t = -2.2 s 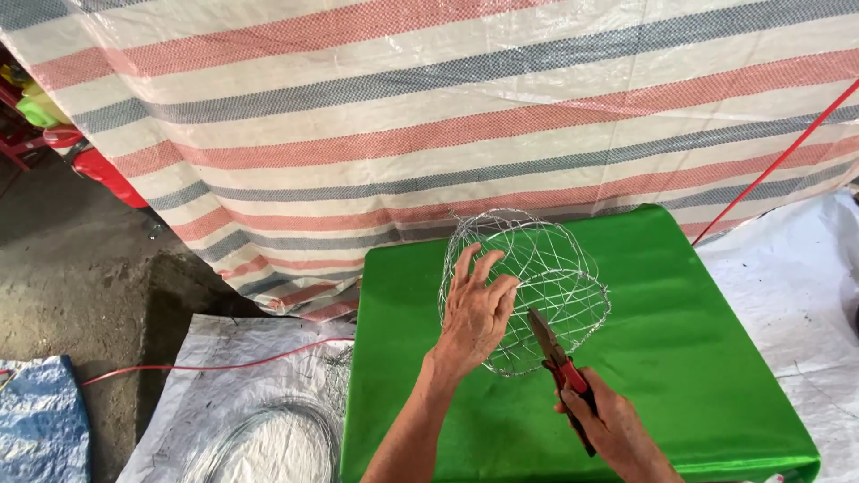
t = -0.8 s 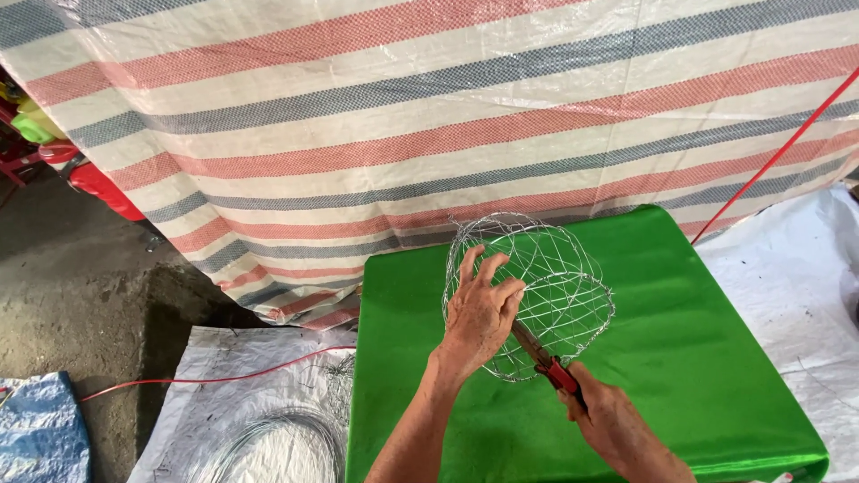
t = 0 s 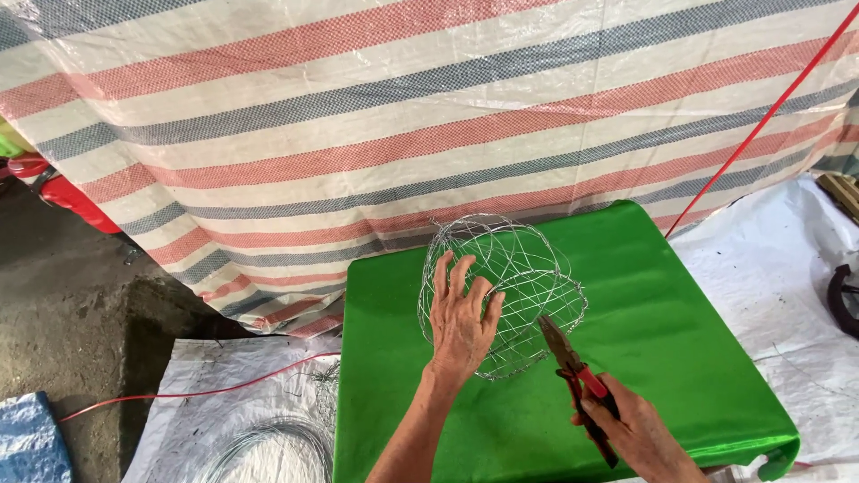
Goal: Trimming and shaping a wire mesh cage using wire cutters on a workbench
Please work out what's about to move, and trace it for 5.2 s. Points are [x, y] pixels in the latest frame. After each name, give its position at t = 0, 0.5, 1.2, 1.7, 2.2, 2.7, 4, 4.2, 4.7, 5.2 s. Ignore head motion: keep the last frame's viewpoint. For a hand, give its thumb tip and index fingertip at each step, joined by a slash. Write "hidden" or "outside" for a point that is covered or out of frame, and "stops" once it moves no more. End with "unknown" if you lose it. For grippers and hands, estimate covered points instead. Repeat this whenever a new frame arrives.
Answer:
left hand: [498, 291]/[486, 296] [496, 290]/[486, 299] [492, 291]/[483, 301] [492, 290]/[483, 297] [486, 291]/[479, 298] [481, 292]/[474, 299] [478, 291]/[472, 300] [480, 292]/[473, 301] [481, 293]/[474, 302] [467, 287]/[459, 296]
right hand: [588, 405]/[577, 395] [582, 394]/[576, 379] [590, 406]/[578, 390] [604, 390]/[571, 386] [599, 397]/[574, 393] [598, 404]/[566, 403] [587, 414]/[555, 404] [586, 411]/[557, 399] [577, 401]/[551, 389] [591, 413]/[578, 412]

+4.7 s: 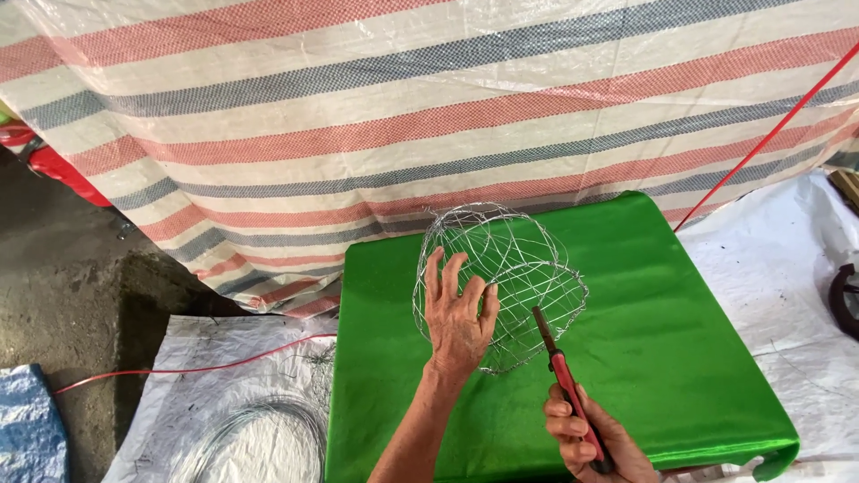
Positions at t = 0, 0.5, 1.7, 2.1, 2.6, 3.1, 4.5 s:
dome-shaped wire mesh cage: [499, 287] [496, 290] [484, 283] [483, 291] [479, 293] [473, 295] [468, 296]
red and black wire cutters: [565, 378] [571, 377] [595, 339] [568, 360] stops
left hand: [488, 283]/[481, 292] [474, 276]/[465, 285] [430, 299]/[437, 300] [433, 321]/[443, 323] [426, 323]/[413, 316] [506, 303]/[494, 275] [492, 307]/[486, 285]
right hand: [581, 396]/[555, 382] [595, 409]/[581, 406] [588, 348]/[598, 337] [550, 319]/[578, 273] [542, 309]/[552, 272] [533, 311]/[544, 276] [525, 312]/[532, 280]

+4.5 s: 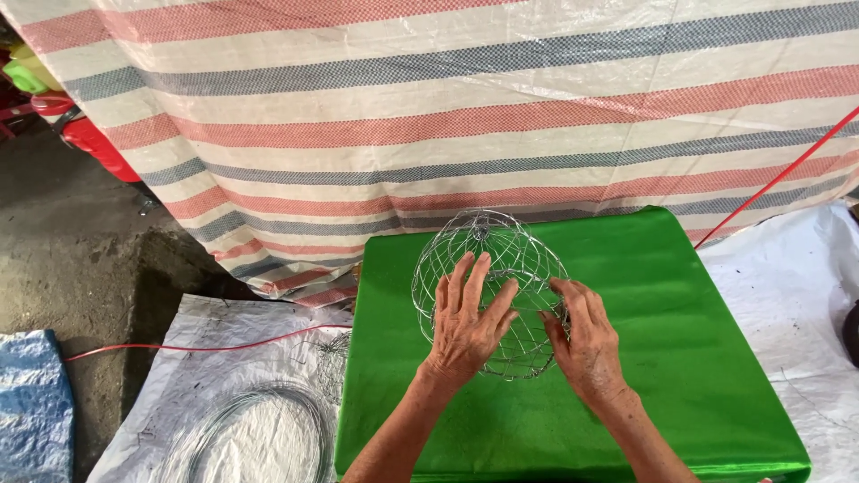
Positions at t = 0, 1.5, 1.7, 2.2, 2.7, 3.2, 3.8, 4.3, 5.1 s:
dome-shaped wire mesh cage: [491, 293] [493, 291] [489, 289] [490, 288] [490, 287] [492, 289] [493, 286] [492, 285] [475, 279]
left hand: [514, 305]/[511, 282] [473, 294]/[481, 273] [469, 298]/[470, 273] [481, 308]/[472, 268] [484, 301]/[476, 270] [485, 327]/[484, 275] [486, 319]/[489, 274] [503, 366]/[497, 350] [498, 336]/[490, 322]
right hand: [546, 312]/[556, 281] [549, 309]/[571, 268] [538, 324]/[569, 275] [537, 314]/[569, 269] [535, 311]/[563, 274] [526, 328]/[571, 275] [531, 326]/[571, 277] [530, 326]/[571, 275] [539, 335]/[551, 299]

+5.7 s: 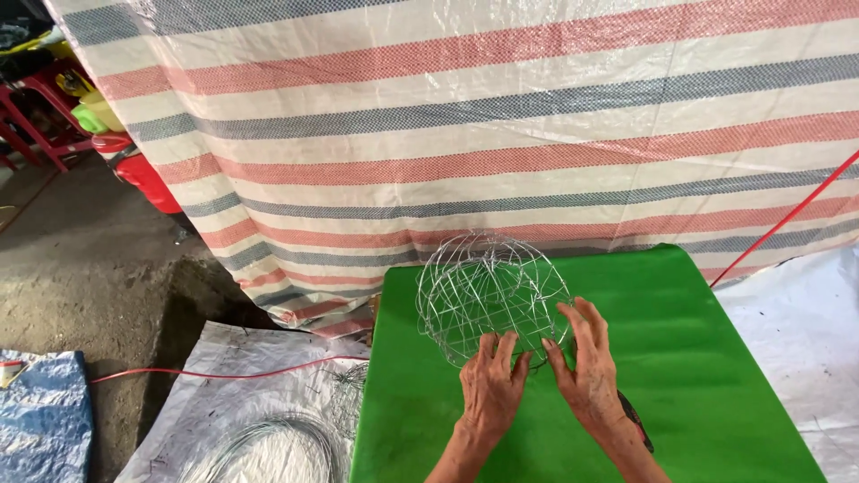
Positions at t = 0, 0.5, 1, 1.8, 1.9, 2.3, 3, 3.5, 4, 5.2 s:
dome-shaped wire mesh cage: [493, 303] [498, 301] [509, 311] [505, 316] [504, 316] [506, 318] [514, 322] [514, 330] stops
left hand: [528, 351]/[513, 334] [530, 351]/[518, 339] [540, 371]/[531, 358] [511, 335]/[499, 307] [514, 335]/[504, 313] [513, 321]/[488, 295] [525, 339]/[504, 319] [496, 331]/[482, 312] [533, 318]/[522, 302] [520, 321]/[492, 280]
right hand: [548, 341]/[561, 306] [552, 342]/[562, 313] [572, 328]/[597, 293] [543, 308]/[545, 287] [541, 311]/[544, 290] [545, 317]/[547, 292] [535, 265]/[542, 245] [552, 282]/[550, 267] [561, 316]/[556, 291] [563, 323]/[556, 302]

